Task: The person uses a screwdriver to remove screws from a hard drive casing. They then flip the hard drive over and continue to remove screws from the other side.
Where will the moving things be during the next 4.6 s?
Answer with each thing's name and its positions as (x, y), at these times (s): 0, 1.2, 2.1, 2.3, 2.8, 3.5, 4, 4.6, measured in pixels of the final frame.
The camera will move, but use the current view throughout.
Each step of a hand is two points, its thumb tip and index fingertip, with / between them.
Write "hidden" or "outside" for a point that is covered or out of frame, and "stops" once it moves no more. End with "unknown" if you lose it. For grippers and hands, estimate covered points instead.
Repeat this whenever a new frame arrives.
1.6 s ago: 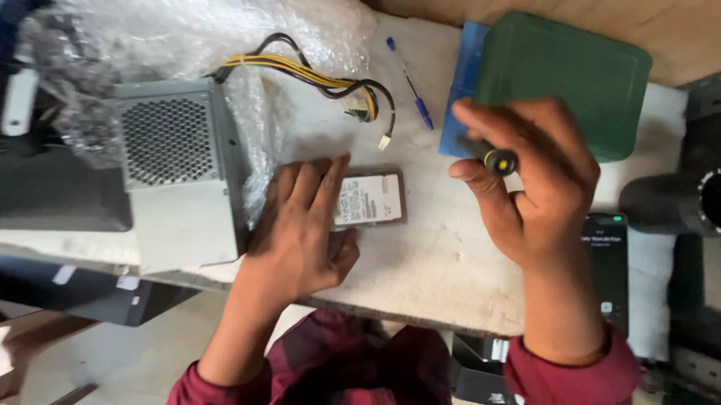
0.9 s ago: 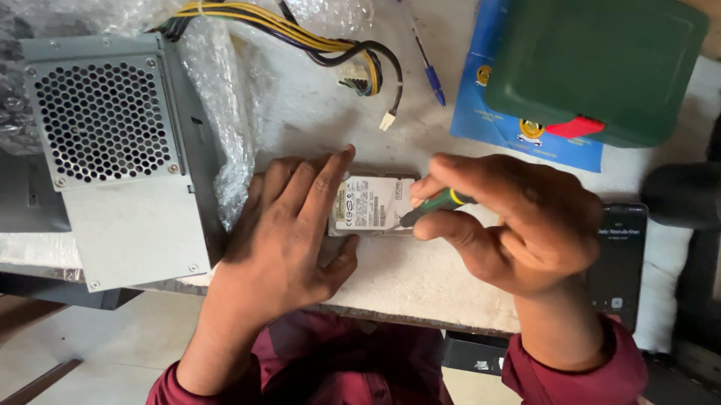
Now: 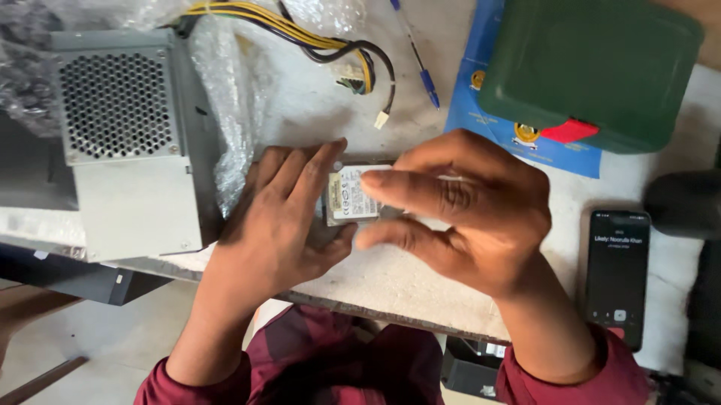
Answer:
green and black screwdriver: hidden (396, 187) (390, 187) (387, 181) (388, 173) (389, 159) (388, 181) (444, 140)
hard drive with white label: (360, 196) (363, 187) (358, 176) (362, 176) (361, 135) (378, 157) (376, 168) (366, 163)
left hand: (350, 230)/(334, 137) (349, 221)/(331, 148) (344, 212)/(327, 137) (344, 212)/(340, 142) (349, 207)/(347, 172) (359, 205)/(361, 169) (360, 208)/(361, 194) (360, 204)/(359, 173)
right hand: (359, 250)/(376, 176) (370, 192)/(388, 136) (387, 189)/(396, 146) (406, 180)/(392, 144) (400, 168)/(426, 124) (417, 177)/(403, 146) (377, 221)/(379, 163) (437, 141)/(467, 94)

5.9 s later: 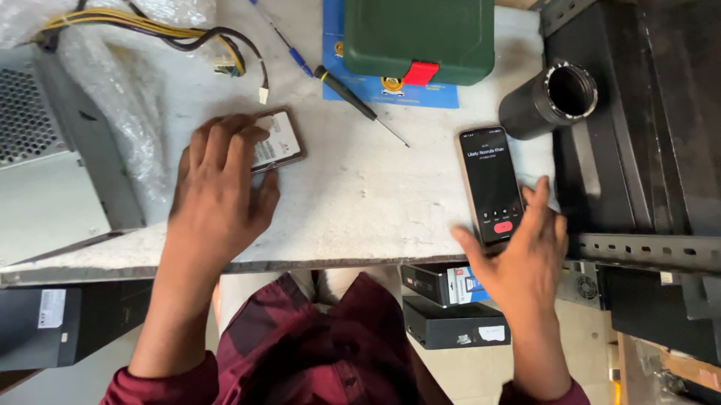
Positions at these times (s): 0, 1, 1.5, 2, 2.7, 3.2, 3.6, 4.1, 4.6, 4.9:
green and black screwdriver: (358, 105) (358, 105) (353, 115) (318, 53) (265, 131) (265, 131) (261, 138) (255, 151) (260, 132) (257, 146)
hard drive with white label: (270, 142) (264, 171) (257, 169) (254, 168) (242, 173) (242, 169) (249, 171) (256, 161) stops
left hand: (269, 178)/(260, 130) (287, 205)/(230, 143) (281, 199)/(214, 129) (269, 200)/(216, 129) (232, 200)/(200, 133) (236, 200)/(208, 137) (254, 201)/(238, 165) (261, 185)/(252, 170) (263, 185)/(257, 173) (263, 185)/(259, 171)
right hand: (458, 233)/(546, 183) (309, 325)/(269, 257) (308, 130)/(297, 74) (307, 70)/(279, 23) (256, 123)/(241, 50) (258, 120)/(246, 40) (254, 121)/(240, 48) (239, 138)/(233, 77) (256, 99)/(242, 35) (256, 118)/(242, 61)

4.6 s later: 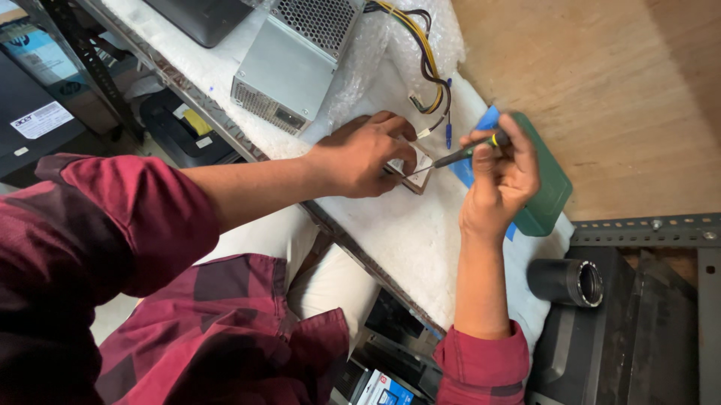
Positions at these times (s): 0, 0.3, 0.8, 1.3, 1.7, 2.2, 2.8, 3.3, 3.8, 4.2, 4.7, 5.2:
green and black screwdriver: (453, 158) (452, 162) (450, 163) (451, 160) (468, 176) (441, 181) (444, 184) (490, 210) (492, 242) stops
left hand: (396, 182)/(405, 173) (396, 182)/(405, 173) (397, 181)/(406, 174) (395, 183)/(405, 173) (397, 180)/(404, 174) (403, 179)/(405, 170) (400, 182)/(405, 167) (396, 187)/(412, 135) (396, 184)/(411, 122) (394, 186)/(411, 126) (396, 180)/(407, 123) (378, 177)/(413, 122)
right hand: (480, 144)/(502, 118) (472, 151)/(496, 126) (476, 150)/(494, 130) (483, 161)/(498, 133) (501, 153)/(507, 135) (418, 180)/(417, 181) (414, 182)/(415, 182) (464, 219)/(475, 217) (468, 219)/(490, 197) outside/(309, 380) (369, 332)/(364, 292) (468, 235)/(489, 209)

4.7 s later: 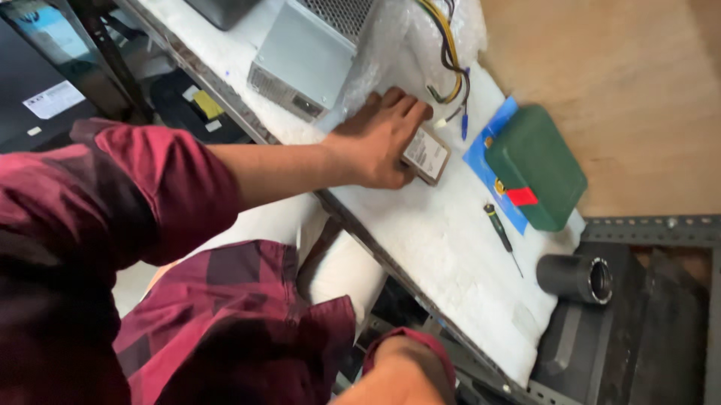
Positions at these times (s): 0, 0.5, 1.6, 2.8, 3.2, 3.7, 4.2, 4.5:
green and black screwdriver: (501, 234) (501, 234) (521, 186) (469, 205) (472, 204) (472, 202) (466, 200) (466, 201)
hard drive with white label: (422, 153) (423, 157) (425, 170) (425, 171) (425, 171) (421, 167) stops
left hand: (411, 173)/(425, 116) (393, 169)/(431, 116) (398, 169)/(432, 124) (403, 182)/(431, 130) (428, 178)/(428, 130) (440, 99)/(420, 113) (444, 99)/(420, 111) (441, 105)/(417, 115)
right hand: (380, 320)/(377, 281) (479, 231)/(501, 207) (551, 175)/(578, 146) (443, 211)/(446, 208) stops

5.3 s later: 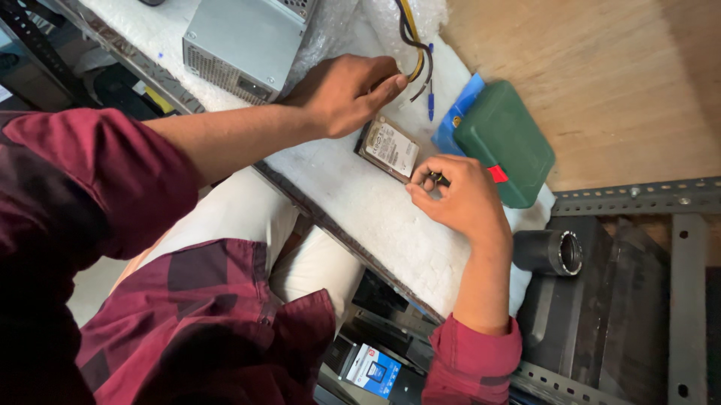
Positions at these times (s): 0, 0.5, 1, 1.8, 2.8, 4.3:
left hand: (403, 82)/(382, 91) (403, 82)/(383, 91) (403, 79)/(380, 90) (402, 79)/(378, 89) (407, 82)/(385, 89) (388, 164)/(403, 111)
right hand: (411, 190)/(418, 184) (416, 188)/(419, 181) (416, 187)/(417, 176) (414, 184)/(418, 179) (408, 174)/(428, 173) (419, 176)/(425, 171)

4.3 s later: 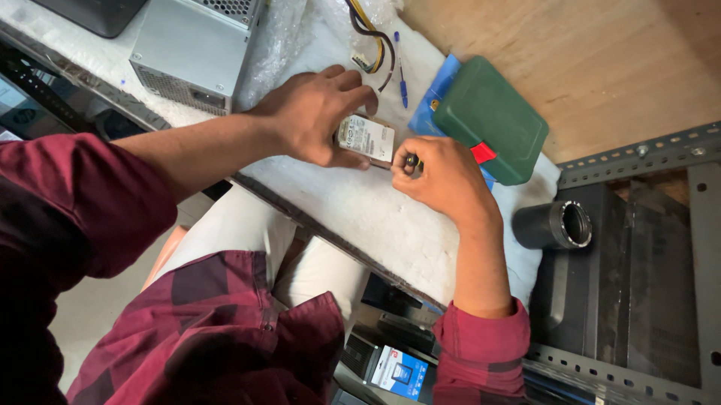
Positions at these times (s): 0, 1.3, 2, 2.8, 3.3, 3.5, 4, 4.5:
green and black screwdriver: (413, 162) (422, 161) (416, 160) (426, 159) (471, 174) (472, 170) (428, 124) (415, 129)
hard drive with white label: (364, 139) (370, 136) (370, 136) (369, 137) (369, 140) (375, 140) (373, 141) (380, 149)
left hand: (361, 165)/(366, 111) (355, 158)/(367, 105) (355, 159)/(368, 104) (350, 156)/(367, 103) (336, 148)/(367, 106) (337, 146)/(363, 111) (334, 145)/(367, 101) (335, 152)/(370, 101)
right hand: (396, 170)/(402, 164) (397, 171)/(403, 164) (402, 167)/(400, 159) (406, 173)/(409, 165) (449, 191)/(451, 185) (449, 179)/(448, 173) (438, 125)/(423, 89) (428, 118)/(466, 90)

